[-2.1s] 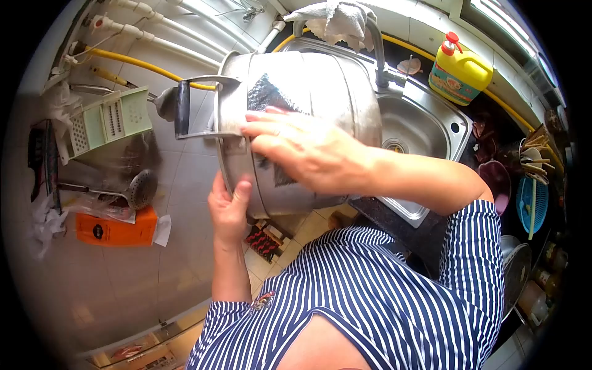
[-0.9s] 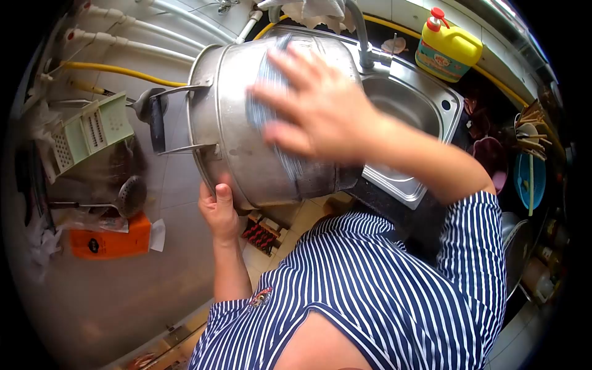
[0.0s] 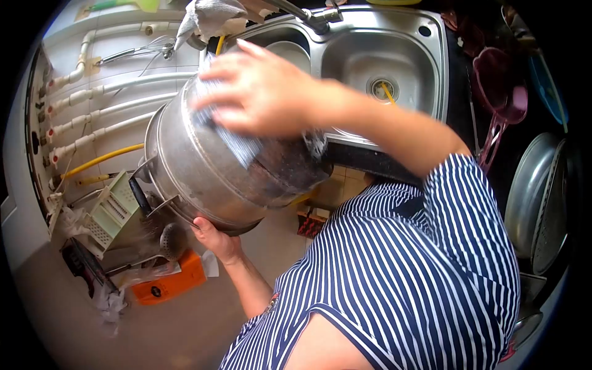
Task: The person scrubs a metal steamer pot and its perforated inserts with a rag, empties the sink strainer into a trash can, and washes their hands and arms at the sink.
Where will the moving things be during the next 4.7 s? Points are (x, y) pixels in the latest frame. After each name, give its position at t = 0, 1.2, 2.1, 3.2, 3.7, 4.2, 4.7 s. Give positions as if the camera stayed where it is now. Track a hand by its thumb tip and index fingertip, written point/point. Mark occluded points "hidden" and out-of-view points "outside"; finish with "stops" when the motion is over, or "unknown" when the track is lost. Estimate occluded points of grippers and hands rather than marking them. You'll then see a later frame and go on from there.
large metal steamer pot with black handles: (236, 155) (220, 183) (213, 156) (211, 193) (222, 159) (244, 140) (236, 133)
blue-grey scrubbing rag: (229, 129) (224, 95) (171, 189) (184, 222) (175, 193) (182, 96) (201, 115)
left hand: (196, 223)/(198, 198) (170, 245)/(173, 224) (191, 231)/(185, 229) (147, 218)/(172, 192) (200, 210)/(213, 212) (228, 215)/(239, 217) (215, 203)/(224, 194)
right hand: (223, 120)/(200, 101) (203, 97)/(202, 90) (195, 193)/(158, 191) (205, 231)/(175, 223) (207, 213)/(173, 199) (171, 110)/(180, 84) (195, 127)/(181, 80)

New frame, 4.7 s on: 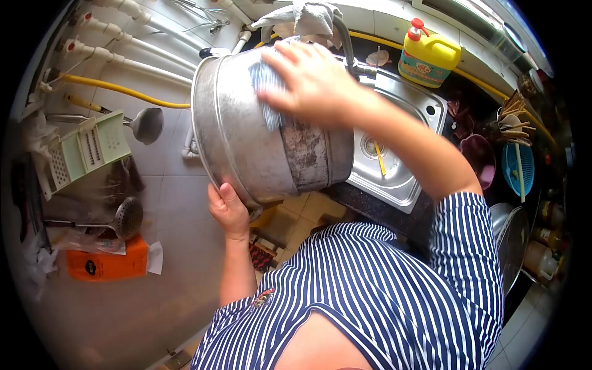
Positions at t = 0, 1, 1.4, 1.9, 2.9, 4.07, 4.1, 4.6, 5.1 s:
large metal steamer pot with black handles: (273, 128) (261, 132) (260, 138) (258, 147) (219, 172) (228, 192) (231, 195) (274, 263) (317, 298)
blue-grey scrubbing rag: (270, 92) (237, 115) (183, 134) (190, 152) (295, 105) hidden hidden hidden hidden
left hand: (223, 184)/(228, 181) (205, 185)/(211, 185) (205, 194)/(212, 188) (202, 200)/(208, 197) (165, 238)/(180, 238) (184, 207)/(182, 191) (187, 210)/(186, 194) (235, 278)/(238, 273) (287, 315)/(293, 317)
right hand: (264, 98)/(267, 54) (263, 123)/(252, 88) (206, 130)/(188, 106) (228, 124)/(212, 93) (309, 105)/(310, 99) (355, 233)/(353, 225) (353, 237)/(350, 229) (332, 323)/(322, 270) (335, 336)/(331, 334)

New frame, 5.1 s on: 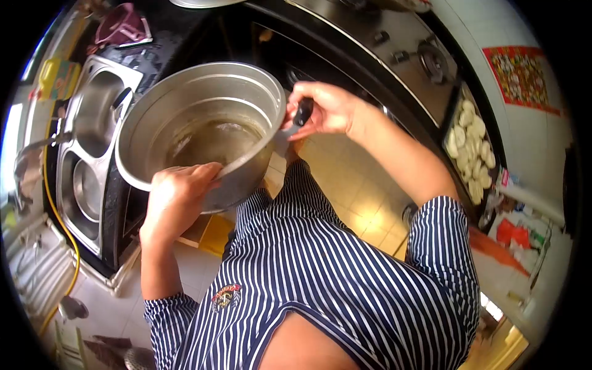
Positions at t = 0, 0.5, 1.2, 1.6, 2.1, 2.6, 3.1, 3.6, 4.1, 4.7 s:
large metal steamer pot with black handles: (204, 137) (276, 140) (272, 134) (280, 138) (276, 119) (276, 119) (276, 119) (276, 119) hidden hidden
stack of large perforated steamer inserts: outside outside outside outside outside outside outside (78, 29) (49, 135) (61, 210)
left hand: (213, 184)/(213, 170) (255, 184)/(261, 175) (244, 206)/(245, 203) (244, 201)/(245, 199) (230, 185)/(232, 181) (166, 157)/(169, 150) (141, 74)/(145, 67) (71, 81)/(82, 74) (74, 177)/(76, 168) (74, 238)/(76, 240)
right hand: (292, 99)/(290, 107) (313, 178)/(310, 177) (297, 156)/(296, 154) (315, 158)/(317, 160) (268, 115)/(272, 126) outside outside (142, 4)/(141, 4) (83, 86)/(85, 91) (87, 120)/(93, 121)

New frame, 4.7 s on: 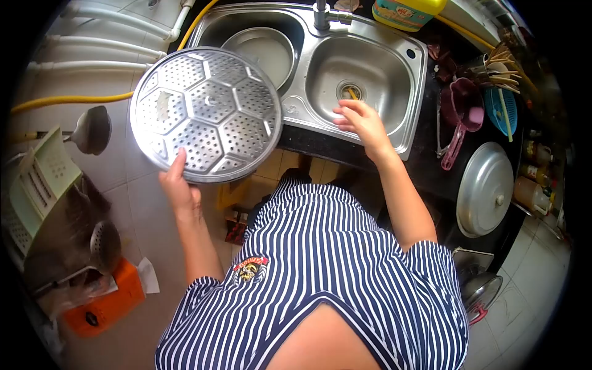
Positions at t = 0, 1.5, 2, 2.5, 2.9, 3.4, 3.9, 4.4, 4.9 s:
blue-grey scrubbing rag: hidden hidden (205, 79) (205, 59) (282, 76) (218, 75) (288, 82) (194, 43) (223, 80)
stack of large perforated steamer inserts: (207, 113) (210, 76) (218, 74) (226, 70) (215, 66) (215, 65) (216, 70) (223, 71) (226, 68)
left hand: (182, 151)/(178, 140) (167, 94)/(169, 90) (178, 92)/(179, 87) (186, 91)/(185, 86) (188, 88)/(189, 86) (183, 81)/(188, 79) (185, 85)/(182, 81) (193, 86)/(191, 81) (194, 80)/(199, 77)
right hand: (345, 108)/(341, 104) (275, 98)/(270, 90) (198, 92)/(192, 72) (185, 65)/(179, 49) (280, 84)/(282, 79) (218, 86)/(213, 74) (284, 92)/(285, 86) (192, 53)/(187, 45) (226, 89)/(224, 80)

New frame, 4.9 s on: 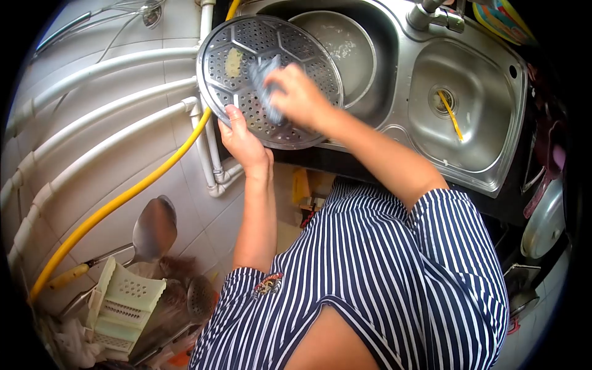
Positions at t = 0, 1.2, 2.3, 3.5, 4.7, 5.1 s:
blue-grey scrubbing rag: (268, 88) (381, 45) hidden hidden hidden hidden
stack of large perforated steamer inserts: (270, 81) (306, 100) (275, 96) (264, 87) (265, 195) (403, 244)
domed metal pot lid: (543, 220) (543, 220) (543, 220) (545, 222) (430, 269) (421, 238)
left hand: (228, 107)/(233, 94) (266, 136)/(280, 133) (240, 129)/(235, 121) (185, 138)/(190, 121) (174, 252)/(172, 236) (368, 280)/(368, 264)
right hand: (277, 97)/(270, 84) (388, 39)/(385, 29) (336, 54)/(332, 50) (525, 251)/(524, 241) (407, 292)/(410, 289) (403, 243)/(405, 240)

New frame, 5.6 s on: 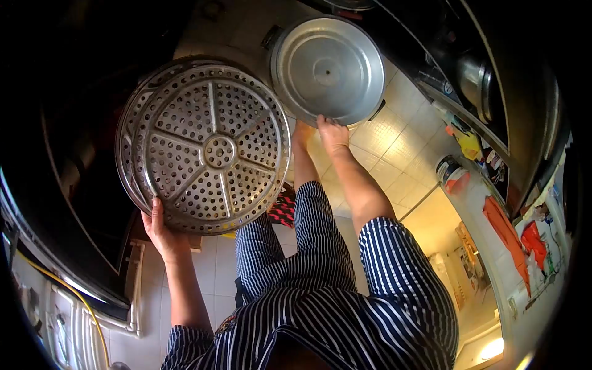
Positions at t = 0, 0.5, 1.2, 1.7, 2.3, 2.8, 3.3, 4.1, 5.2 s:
large metal steamer pot with black handles: (324, 74) (324, 74) (324, 74) (324, 74) (324, 74) (324, 74) (324, 74) (304, 64) (359, 76)
stack of large perforated steamer inserts: (205, 148) (212, 144) (296, 129) (315, 77) (316, 76) (316, 76) (316, 76) (311, 72) (384, 90)
domed metal pot lid: (328, 71) (322, 68) (301, 25) (301, 25) (301, 25) (301, 25) (301, 25) (250, 65) (341, 80)
small perforated steel steamer tray: outside outside outside outside outside outside (338, 46) (316, 89) (395, 69)
left hand: (153, 202)/(148, 187) (165, 191)/(158, 179) (243, 128)/(241, 123) (263, 67)/(258, 68) (260, 129)/(264, 130) (255, 141)/(258, 140) (255, 128)/(258, 127) (289, 135)/(290, 132) (292, 124)/(295, 121)
right hand: (324, 125)/(323, 122) (311, 119)/(313, 118) (357, 137)/(345, 136) (354, 108)/(351, 112) outside/(366, 3) outside (356, 75)/(355, 70) (363, 109)/(363, 105) (381, 148)/(381, 136)

